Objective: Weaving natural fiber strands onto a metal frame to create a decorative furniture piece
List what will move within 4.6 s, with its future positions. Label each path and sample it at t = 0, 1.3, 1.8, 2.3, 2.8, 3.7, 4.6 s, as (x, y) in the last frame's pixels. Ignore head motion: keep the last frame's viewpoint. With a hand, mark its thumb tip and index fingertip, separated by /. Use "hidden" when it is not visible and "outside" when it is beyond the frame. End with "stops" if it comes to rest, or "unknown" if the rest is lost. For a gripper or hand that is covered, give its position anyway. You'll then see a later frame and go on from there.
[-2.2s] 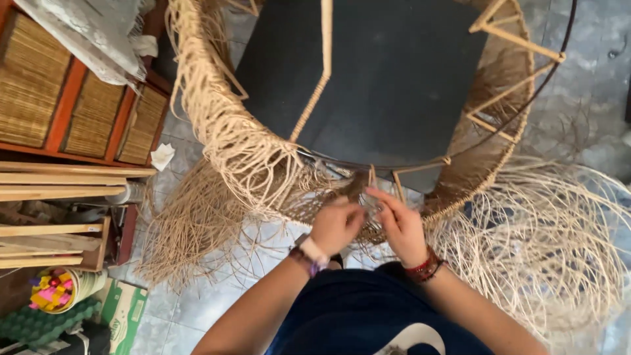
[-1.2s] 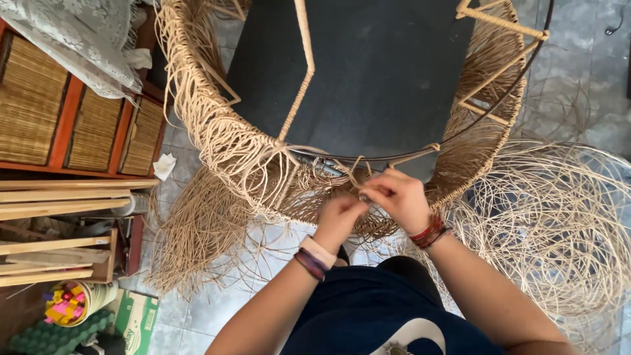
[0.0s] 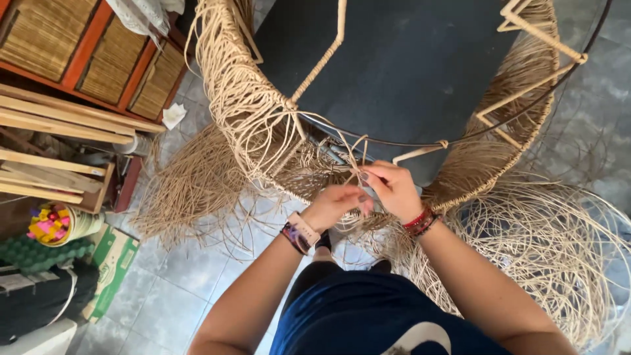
tan fiber strand: (357, 176) (343, 168) (339, 168) (330, 164) (329, 159) (338, 139) (339, 153)
left hand: (363, 208)/(368, 218) (346, 199)/(350, 217) (333, 214)/(330, 215) (326, 194)/(322, 217) (325, 203)/(323, 204) (336, 90)/(331, 101) (322, 49)/(330, 71)
right hand: (364, 174)/(358, 173) (349, 173)/(343, 166) (343, 170)/(336, 161) (333, 167)/(325, 159) (329, 165)/(321, 160) (345, 171)/(333, 168) (341, 183)/(337, 198)

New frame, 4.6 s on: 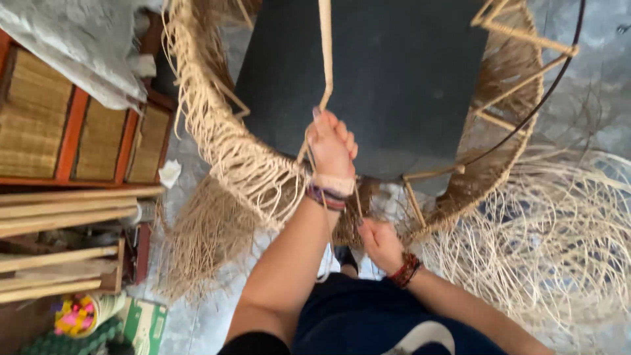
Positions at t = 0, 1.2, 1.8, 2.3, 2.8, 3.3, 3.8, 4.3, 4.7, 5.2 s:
tan fiber strand: (357, 197) (351, 181) (354, 186) (289, 197) hidden hidden hidden hidden hidden hidden
left hand: (317, 107)/(332, 127) (330, 200)/(338, 196) (354, 188)/(366, 202) (269, 227)/(268, 231) (456, 254)/(459, 245) (555, 308)/(559, 308) (528, 278)/(531, 280) outside outside outside
right hand: (363, 219)/(363, 235) (360, 180)/(356, 177) (363, 184)/(352, 174) (311, 171)/(310, 166) (471, 249)/(470, 227) outside outside/(561, 349) outside outside outside

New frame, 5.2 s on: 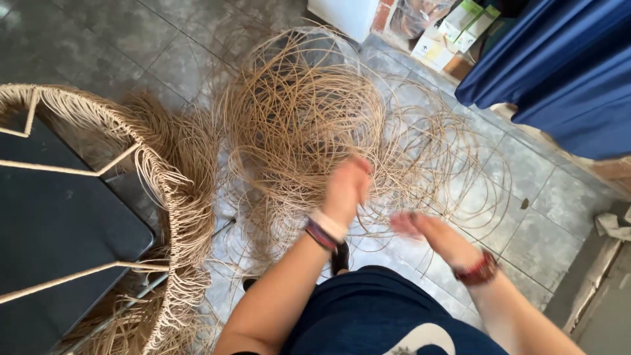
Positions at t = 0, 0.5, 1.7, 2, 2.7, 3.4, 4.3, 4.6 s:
tan fiber strand: (380, 209) (375, 207) (386, 193) (386, 195) (392, 217) (378, 208) (360, 198) (367, 198)
left hand: (364, 174)/(371, 176) (326, 137)/(335, 134) (391, 203)/(395, 210) (385, 207)/(385, 195) (350, 153)/(368, 150) (326, 140)/(334, 140) (322, 165)/(331, 165) (344, 181)/(355, 183)
right hand: (409, 216)/(393, 226) (413, 235)/(414, 249) (394, 186)/(378, 178) (391, 193)/(388, 209) (411, 230)/(407, 251) (405, 229)/(403, 246) (387, 227)/(392, 244) (382, 223)/(387, 240)

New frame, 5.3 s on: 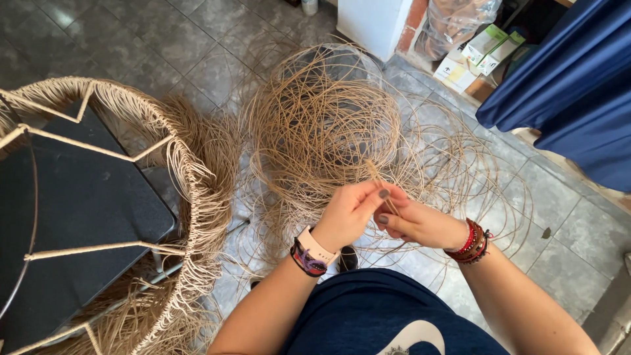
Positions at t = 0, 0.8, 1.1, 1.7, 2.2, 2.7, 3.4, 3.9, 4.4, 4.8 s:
tan fiber strand: (385, 195) (371, 179) (342, 212) (233, 248) (171, 293) (104, 341) outside outside outside outside
left hand: (383, 188)/(401, 188) (294, 204)/(295, 203) (343, 235)/(331, 202) (229, 284)/(231, 284) (176, 337)/(180, 339) outside/(74, 349) outside outside outside outside
right hand: (375, 216)/(388, 236) (456, 179)/(467, 190) (347, 217)/(359, 214) (247, 230)/(260, 226) (174, 263)/(192, 264) (113, 314)/(128, 310) (45, 341)/(63, 340) (23, 346)/(38, 344) (70, 305)/(77, 307) (62, 300)/(65, 310)

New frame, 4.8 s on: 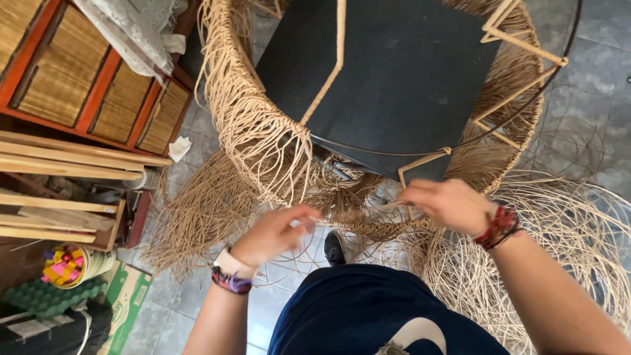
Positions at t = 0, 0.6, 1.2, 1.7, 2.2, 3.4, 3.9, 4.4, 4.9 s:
tan fiber strand: (365, 209) (368, 155) (393, 171) (382, 176) (381, 185) (368, 184) (362, 185) stops
left hand: (303, 227)/(318, 218) (366, 162)/(359, 151) (387, 172)/(388, 171) (385, 203)/(383, 196) (403, 223)/(401, 210) (379, 263)/(381, 254) (369, 216)/(377, 210) (378, 241)/(375, 250) (364, 227)/(367, 208)
right hand: (416, 201)/(398, 201) (379, 154)/(381, 140) (392, 195)/(398, 193) (393, 189)/(388, 192) (389, 191)/(389, 190) (377, 189)/(371, 185) (371, 189)/(366, 186) stops

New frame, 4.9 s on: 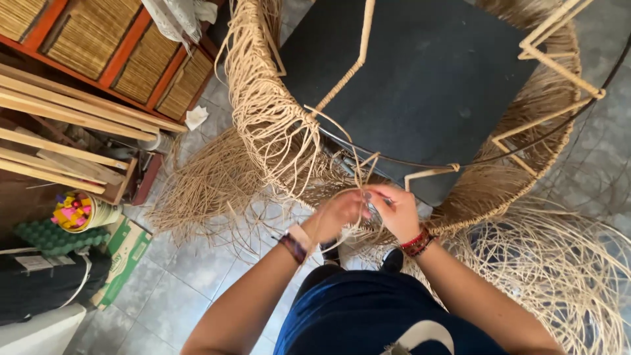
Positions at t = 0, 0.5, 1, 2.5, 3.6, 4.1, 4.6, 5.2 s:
tan fiber strand: (361, 187) (362, 191) (376, 171) (353, 187) (305, 166) hidden hidden hidden
left hand: (357, 230)/(364, 213) (348, 219)/(349, 215) (375, 144)/(370, 149) (337, 193)/(347, 207) (242, 204)/(245, 203) (500, 286)/(503, 287) (512, 341)/(519, 340) (508, 312)/(517, 314)
right hand: (365, 196)/(362, 191) (363, 197)/(359, 196) (382, 192)/(376, 186) (343, 225)/(341, 236) (346, 148)/(341, 134) (494, 294)/(504, 274) outside outside/(554, 352)

